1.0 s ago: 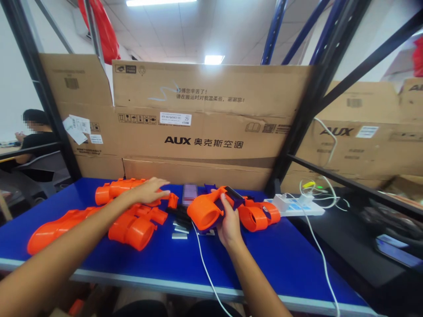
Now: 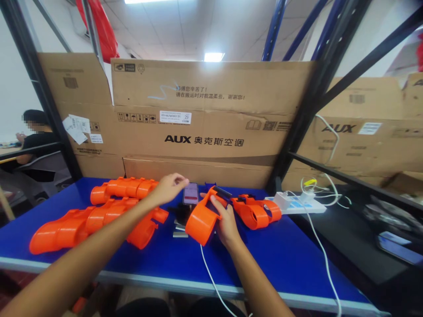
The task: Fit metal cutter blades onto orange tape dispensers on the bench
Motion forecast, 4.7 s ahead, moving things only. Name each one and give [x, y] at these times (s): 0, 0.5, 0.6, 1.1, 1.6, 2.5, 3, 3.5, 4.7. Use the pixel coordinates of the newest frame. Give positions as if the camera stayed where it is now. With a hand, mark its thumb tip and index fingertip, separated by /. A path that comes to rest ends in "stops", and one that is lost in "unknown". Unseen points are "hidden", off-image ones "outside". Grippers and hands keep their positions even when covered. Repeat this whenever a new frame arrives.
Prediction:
orange tape dispenser: [203, 219] [184, 222] [181, 222] [188, 228] [187, 232] [188, 228] [176, 219] [175, 229] [183, 229]
metal cutter blade: [223, 192] [193, 189] [190, 188] [189, 194] [189, 197] [186, 192] [179, 187] [183, 195] [187, 197]
left hand: [187, 182]/[186, 182] [187, 193]/[192, 197] [182, 193]/[186, 198] [187, 199]/[189, 198] [188, 200]/[189, 203] [184, 196]/[186, 195] [171, 189]/[176, 204] [178, 192]/[182, 203] [183, 195]/[184, 203]
right hand: [211, 196]/[207, 193] [197, 203]/[197, 211] [196, 204]/[196, 211] [196, 206]/[196, 211] [197, 211]/[202, 218] [196, 202]/[195, 209] [196, 206]/[193, 207] [222, 182]/[219, 177] [223, 191]/[224, 188]

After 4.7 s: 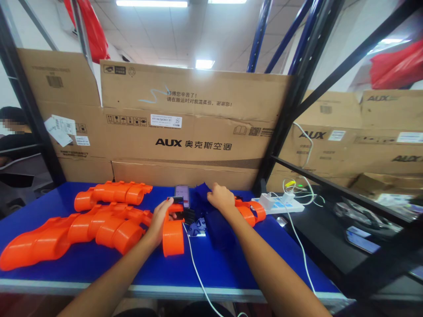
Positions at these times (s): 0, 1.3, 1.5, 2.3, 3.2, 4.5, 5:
orange tape dispenser: [173, 232] [177, 236] [176, 240] [176, 243] [178, 234] [173, 240] [172, 243]
left hand: [173, 199]/[174, 206] [178, 202]/[176, 205] [180, 204]/[179, 207] [181, 207]/[180, 208] [177, 202]/[177, 203] stops
right hand: [212, 193]/[213, 190] [181, 211]/[179, 201] [182, 214]/[181, 204] [186, 214]/[183, 209] [188, 213]/[184, 201] [184, 214]/[181, 200] [184, 215]/[182, 203]

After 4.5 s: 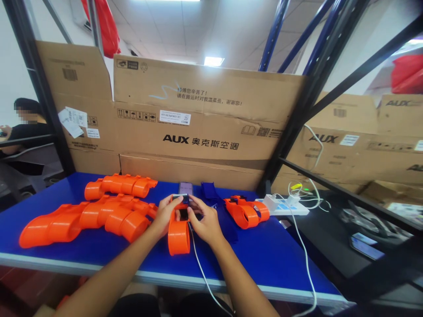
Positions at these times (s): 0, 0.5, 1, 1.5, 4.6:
right hand: [190, 208]/[188, 195] [190, 210]/[188, 198] [193, 208]/[189, 199] [215, 193]/[212, 189] [188, 208]/[184, 204]

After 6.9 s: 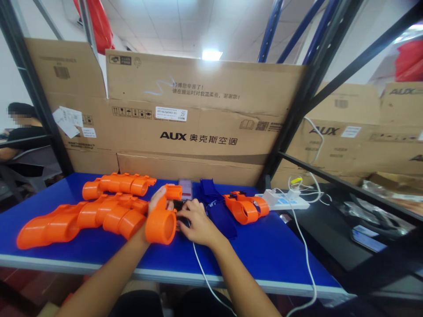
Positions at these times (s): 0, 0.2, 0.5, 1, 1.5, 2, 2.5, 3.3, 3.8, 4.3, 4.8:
orange tape dispenser: hidden [168, 213] [177, 206] [160, 181] [151, 188] stops
orange tape dispenser: [243, 210] [243, 210] [243, 210] [243, 210] [243, 210] [243, 210] [236, 209] [236, 198] [211, 188] [178, 217] [173, 225]
right hand: [179, 220]/[175, 215] [182, 213]/[178, 198] [178, 217]/[181, 194] [158, 180]/[162, 177] [158, 178]/[160, 181] [224, 186]/[229, 179] [239, 201]/[238, 199] [244, 186]/[247, 192] [222, 181]/[213, 178] [193, 188]/[188, 185] [183, 202]/[184, 206]

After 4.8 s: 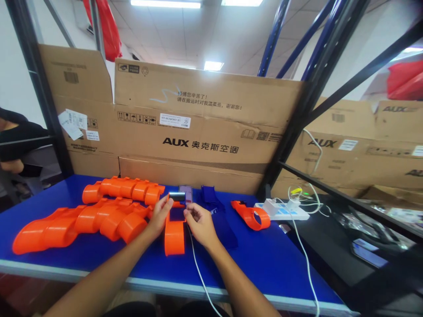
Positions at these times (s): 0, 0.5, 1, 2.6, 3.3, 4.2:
dark blue plastic flap: hidden hidden hidden [230, 205] [242, 241] [243, 251]
left hand: [173, 197]/[176, 197] [179, 200]/[183, 200] [179, 200]/[184, 199] [171, 196]/[174, 197] [177, 198]/[179, 200] [182, 201]/[182, 204]
right hand: [184, 210]/[185, 213] [189, 212]/[189, 218] [190, 211]/[192, 220] [238, 200]/[238, 193] [247, 223]/[251, 228] [185, 208]/[185, 199]

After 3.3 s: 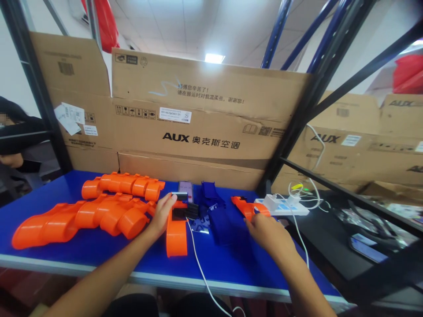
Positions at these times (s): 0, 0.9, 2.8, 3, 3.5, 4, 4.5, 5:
dark blue plastic flap: [242, 236] [244, 246] stops
left hand: [177, 193]/[180, 195] [182, 197]/[182, 199] [182, 195]/[180, 201] [183, 197]/[181, 201] [185, 198]/[183, 202] [184, 198]/[184, 200] [186, 201]/[186, 203] [186, 202]/[187, 202]
right hand: [247, 218]/[251, 223] [186, 203]/[185, 194] [191, 213]/[186, 198] [191, 216]/[187, 199] [191, 217]/[187, 202] [190, 210]/[186, 198] [190, 211]/[186, 195] [192, 210]/[186, 202]

